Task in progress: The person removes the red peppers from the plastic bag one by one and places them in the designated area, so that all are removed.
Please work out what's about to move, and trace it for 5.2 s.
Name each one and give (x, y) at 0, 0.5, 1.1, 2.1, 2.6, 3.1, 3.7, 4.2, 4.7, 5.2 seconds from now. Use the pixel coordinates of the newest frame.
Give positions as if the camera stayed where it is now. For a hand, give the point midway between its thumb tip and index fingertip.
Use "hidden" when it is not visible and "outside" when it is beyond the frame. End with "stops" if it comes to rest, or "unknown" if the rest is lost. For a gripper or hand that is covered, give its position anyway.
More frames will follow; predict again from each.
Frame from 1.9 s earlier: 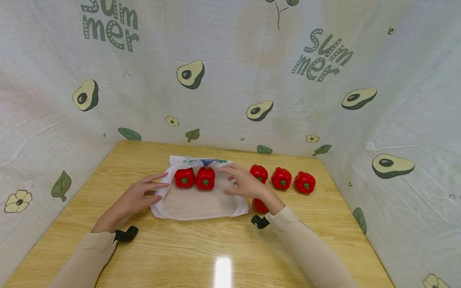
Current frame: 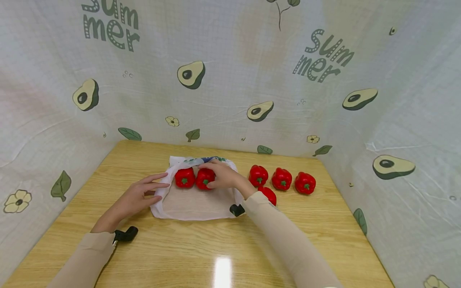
red bell pepper: (205, 179) (205, 180) (205, 180) (207, 182) (211, 184) (216, 186) (228, 185) (241, 183) (257, 181) (271, 181)
right hand: (203, 178) (202, 179) (203, 179) (205, 181) (209, 184) (215, 185) (227, 186) (241, 184) (257, 183) (273, 184)

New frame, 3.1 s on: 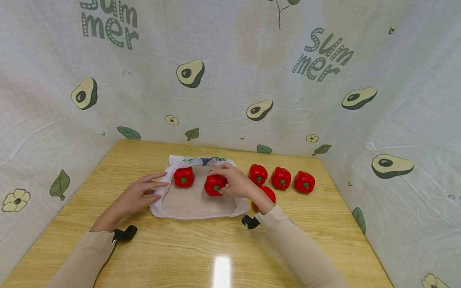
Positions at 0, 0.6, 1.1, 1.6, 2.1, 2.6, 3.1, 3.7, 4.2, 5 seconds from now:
red bell pepper: (215, 185) (227, 184) (241, 182) (256, 180) (271, 181) (284, 185) (289, 191) (291, 198) (291, 201) (290, 202)
right hand: (214, 185) (226, 185) (240, 183) (257, 182) (272, 184) (286, 187) (293, 193) (294, 199) (293, 202) (293, 203)

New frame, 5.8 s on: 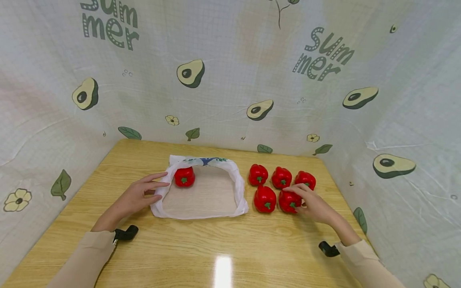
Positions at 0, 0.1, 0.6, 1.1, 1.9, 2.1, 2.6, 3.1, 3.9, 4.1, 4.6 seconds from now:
right hand: (293, 203) (293, 203) (295, 203) (298, 200) (292, 195) (289, 193) (273, 189) (252, 187) (222, 183) (215, 183) (197, 181)

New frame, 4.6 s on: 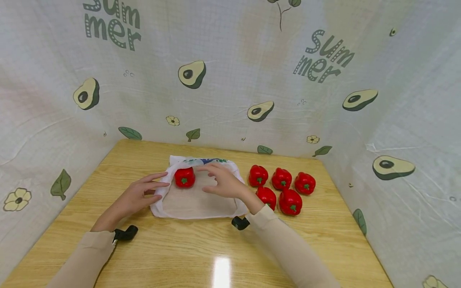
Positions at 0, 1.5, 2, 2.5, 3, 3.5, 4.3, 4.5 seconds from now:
red bell pepper: (184, 178) (184, 177) (184, 177) (185, 179) (191, 183) (202, 185) (222, 184) (229, 184)
right hand: (198, 181) (182, 177) (182, 177) (184, 178) (190, 181) (201, 184) (223, 185) (230, 185)

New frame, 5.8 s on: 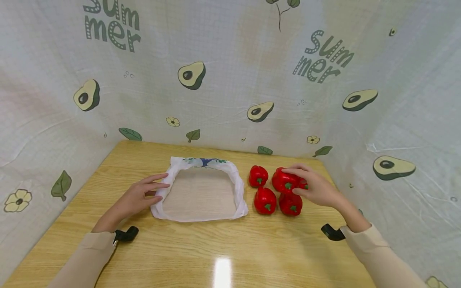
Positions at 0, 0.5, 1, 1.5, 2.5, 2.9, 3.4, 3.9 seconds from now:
red bell pepper: (285, 181) (304, 186) (311, 191) (314, 193) (315, 204) (315, 207) stops
right hand: (290, 183) (307, 188) (315, 194) (319, 196) (320, 206) (319, 209) stops

